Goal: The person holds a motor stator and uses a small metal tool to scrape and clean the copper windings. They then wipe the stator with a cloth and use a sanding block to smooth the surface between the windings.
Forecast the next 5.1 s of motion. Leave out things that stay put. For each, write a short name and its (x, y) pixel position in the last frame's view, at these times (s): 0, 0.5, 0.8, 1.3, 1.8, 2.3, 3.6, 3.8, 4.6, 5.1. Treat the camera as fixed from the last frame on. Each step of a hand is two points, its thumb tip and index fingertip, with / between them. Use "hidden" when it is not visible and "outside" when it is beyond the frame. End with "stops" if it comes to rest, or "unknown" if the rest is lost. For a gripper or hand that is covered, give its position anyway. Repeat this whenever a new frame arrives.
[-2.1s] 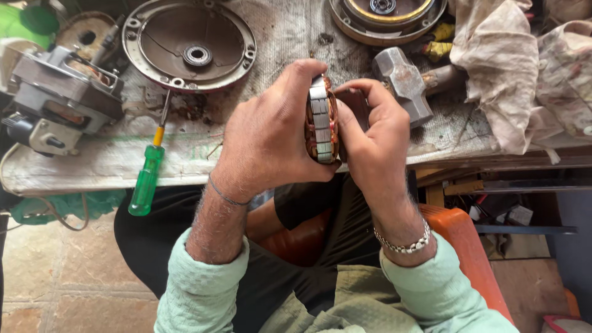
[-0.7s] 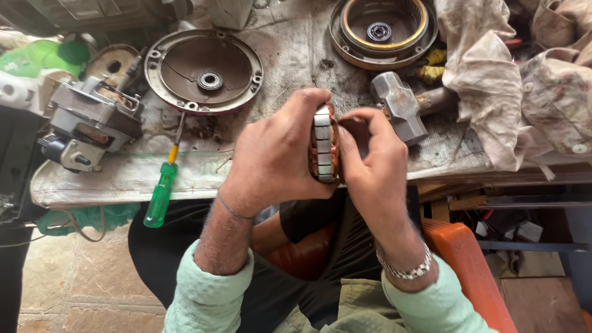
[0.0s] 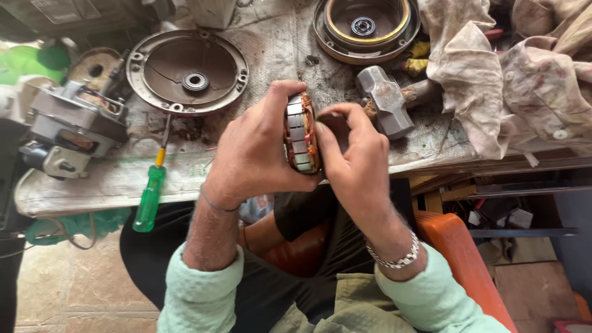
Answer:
left hand: (316, 171)/(299, 86) (325, 178)/(301, 83) (331, 186)/(298, 82) (325, 176)/(301, 84) (330, 182)/(300, 80) (329, 177)/(299, 78) (328, 183)/(299, 83) (328, 183)/(301, 83) (330, 184)/(302, 84) (325, 181)/(297, 82)

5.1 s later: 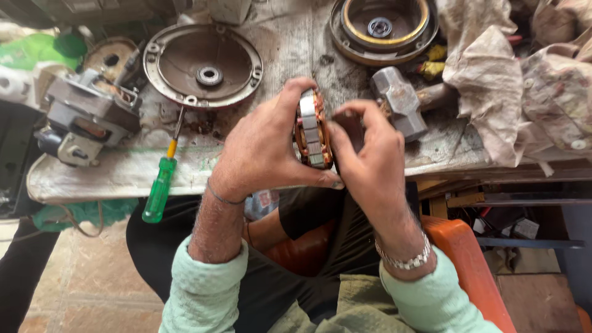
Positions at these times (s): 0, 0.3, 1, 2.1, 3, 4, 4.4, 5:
motor stator with copper windings: (313, 130) (313, 129) (310, 130) (309, 122) (302, 127) (308, 126) (304, 128) (299, 124)
dark brown folded sandpaper: (348, 132) (350, 131) (347, 132) (358, 136) (348, 136) (342, 123) (339, 128) (336, 126)
left hand: (333, 181)/(311, 81) (337, 182)/(312, 81) (340, 183)/(314, 83) (335, 167)/(304, 83) (330, 187)/(298, 76) (329, 170)/(302, 79) (326, 170)/(302, 82) (323, 170)/(297, 82)
right hand: (330, 124)/(338, 111) (332, 123)/(339, 111) (333, 124)/(340, 112) (347, 121)/(353, 110) (336, 122)/(343, 111) (324, 119)/(332, 107) (324, 119)/(331, 107) (320, 118)/(327, 108)

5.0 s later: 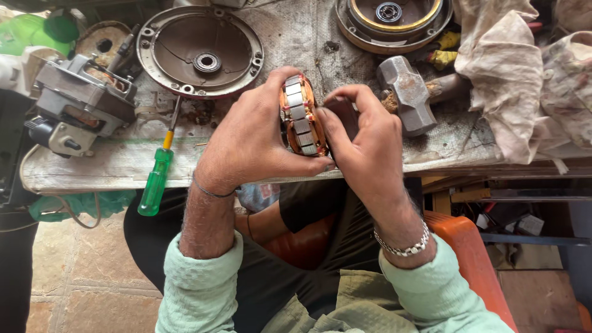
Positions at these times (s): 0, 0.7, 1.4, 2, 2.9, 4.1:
dark brown folded sandpaper: (340, 119) (341, 121) (345, 124) (347, 116) (346, 120) (353, 122)

